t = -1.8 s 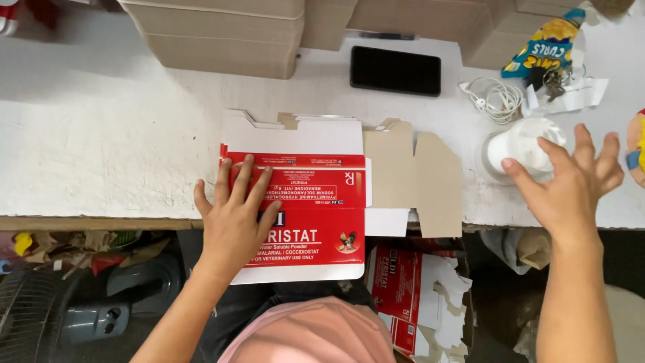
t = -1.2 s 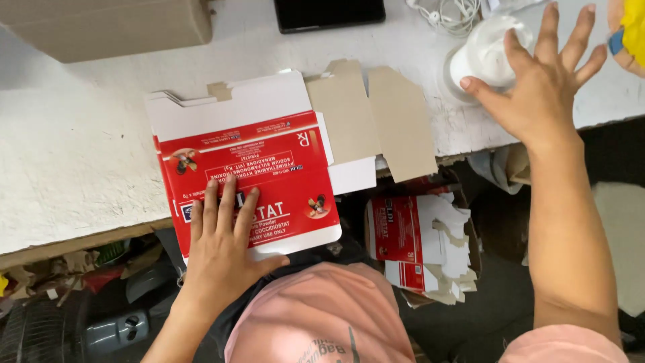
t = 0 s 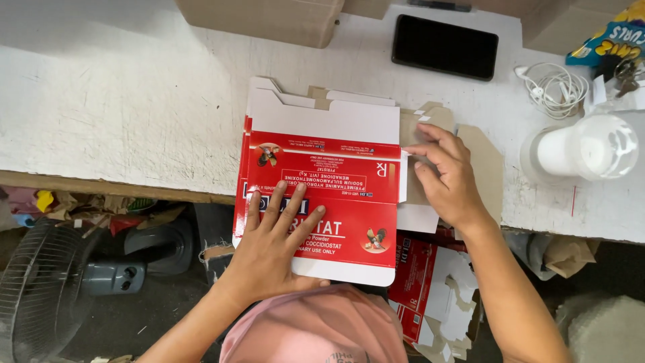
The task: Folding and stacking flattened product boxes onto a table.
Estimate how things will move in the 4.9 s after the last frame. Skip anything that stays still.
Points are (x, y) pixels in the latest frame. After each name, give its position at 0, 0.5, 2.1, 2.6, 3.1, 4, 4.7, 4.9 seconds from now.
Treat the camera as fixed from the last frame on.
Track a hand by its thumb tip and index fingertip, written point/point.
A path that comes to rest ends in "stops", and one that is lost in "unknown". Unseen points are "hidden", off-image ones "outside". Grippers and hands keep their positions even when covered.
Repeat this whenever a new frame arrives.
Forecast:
red Pyristat flat carton: (348, 192) (346, 189) (323, 184) (319, 176) (319, 177) (352, 226) hidden hidden
red Pyristat flat carton: hidden hidden hidden hidden outside (305, 159) (335, 186) (338, 184)
left hand: (329, 284)/(322, 207) (329, 289)/(319, 207) (398, 208)/(399, 164) (397, 205)/(396, 158) (398, 207)/(396, 163) (334, 187)/(335, 170) (304, 200)/(295, 156) (306, 197)/(296, 153)
right hand: (418, 167)/(408, 154) (459, 202)/(457, 177) (433, 147)/(495, 75) unknown

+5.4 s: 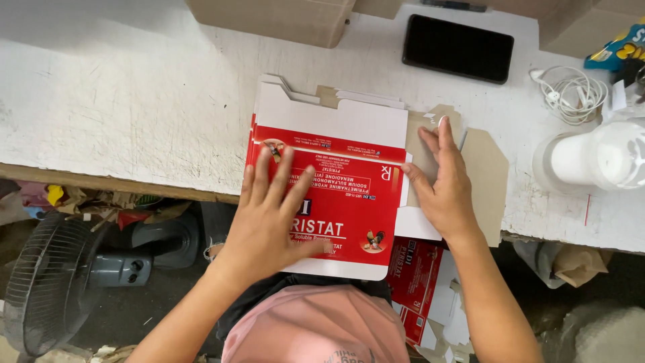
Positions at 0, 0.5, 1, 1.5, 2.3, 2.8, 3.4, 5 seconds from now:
left hand: (325, 247)/(313, 173) (321, 282)/(324, 211) (320, 279)/(315, 206) (276, 200)/(273, 150) (334, 282)/(334, 215) (336, 282)/(334, 216) (337, 279)/(334, 214) (306, 214)/(289, 165)
right hand: (403, 166)/(447, 117) (405, 166)/(444, 117) (402, 169)/(441, 118) (402, 171)/(443, 120) (412, 166)/(454, 115) (429, 183)/(413, 162) (428, 218)/(406, 199) (415, 194)/(445, 156)

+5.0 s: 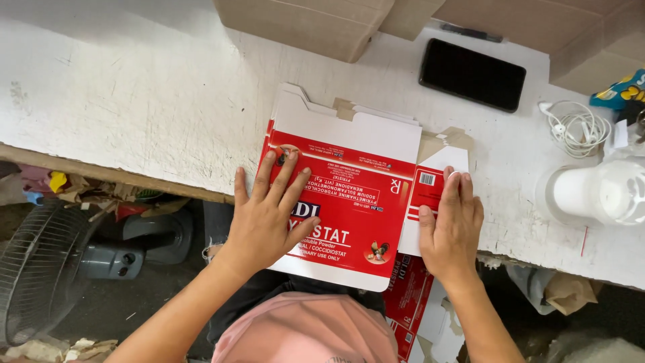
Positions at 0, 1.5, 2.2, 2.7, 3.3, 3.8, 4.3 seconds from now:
red Pyristat flat carton: (355, 197) (345, 192) (373, 262) (366, 239) hidden hidden hidden
red Pyristat flat carton: hidden hidden (322, 191) (324, 172) (355, 197) (358, 198) (361, 198)
left hand: (316, 219)/(304, 169) (417, 231)/(424, 189) (402, 221)/(399, 213) (360, 198)/(356, 176) (333, 202)/(329, 158) (328, 200)/(324, 157) (345, 277)/(336, 198)
right hand: (423, 208)/(455, 174) (622, 103)/outside (438, 201)/(469, 161) (426, 182)/(459, 143) (433, 177)/(465, 139) (568, 188)/(642, 155) (573, 192)/(617, 184)

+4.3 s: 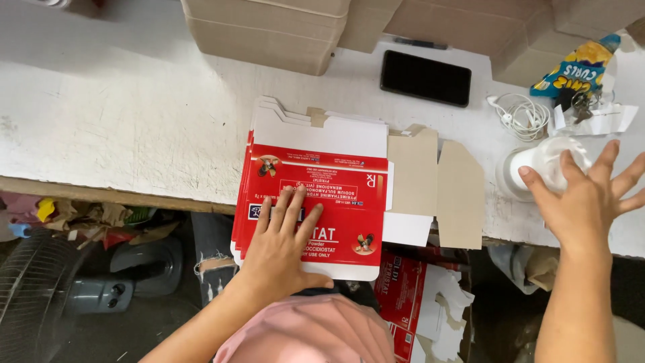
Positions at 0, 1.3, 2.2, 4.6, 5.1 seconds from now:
red Pyristat flat carton: (338, 200) (332, 201) (323, 200) (320, 196) (362, 260)
left hand: (331, 275)/(315, 202) (324, 290)/(316, 218) (292, 221)/(272, 173) (389, 223)/(388, 179) (384, 231)/(384, 216)
right hand: (523, 177)/(559, 166) (403, 186)/(394, 172) (417, 211)/(436, 167) unknown

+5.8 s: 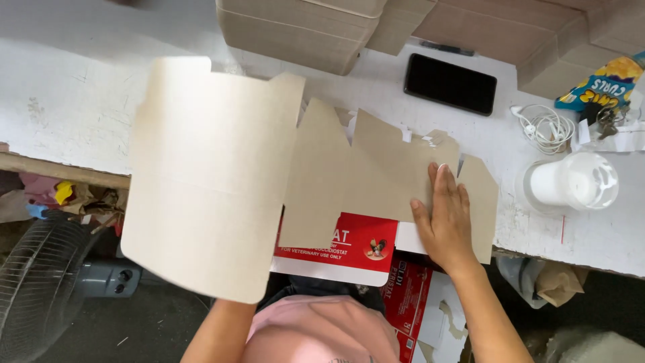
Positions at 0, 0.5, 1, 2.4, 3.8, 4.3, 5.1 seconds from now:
red Pyristat flat carton: (321, 176) (353, 205) (353, 203) (358, 204) (356, 205) (345, 199) (349, 198)
left hand: (312, 209)/(310, 179) (332, 207)/(322, 166) (335, 225)/(328, 184) (347, 292)/(347, 219) (348, 292)/(348, 222) (307, 213)/(295, 169) (328, 210)/(315, 173)
right hand: (415, 202)/(444, 164) (421, 200)/(450, 161) (410, 201)/(448, 161) (552, 196)/(579, 186) (447, 227)/(438, 210) (435, 209)/(459, 169) (410, 207)/(429, 173)

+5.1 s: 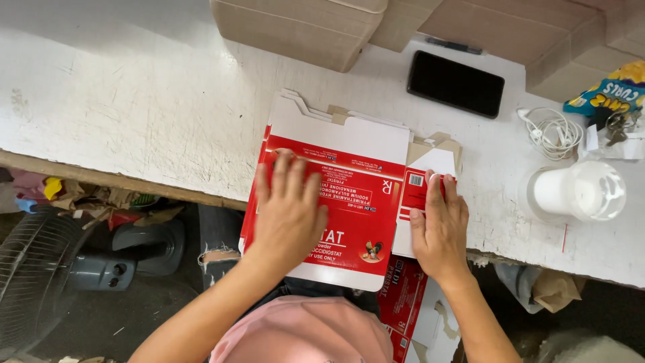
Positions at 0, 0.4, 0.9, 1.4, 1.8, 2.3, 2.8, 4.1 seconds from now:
red Pyristat flat carton: (351, 200) (343, 198) (342, 190) (342, 195) (370, 268) (311, 247) (351, 237) hidden
red Pyristat flat carton: hidden hidden hidden outside (349, 196) (312, 182) (307, 170) (353, 207)
left hand: (328, 211)/(315, 172) (408, 234)/(412, 192) (407, 231)/(411, 188) (410, 234)/(415, 191) (402, 237)/(399, 220) (401, 234)/(394, 204) (318, 213)/(316, 171) (323, 295)/(328, 226)
right hand: (414, 210)/(435, 176) (430, 196)/(469, 147) unknown

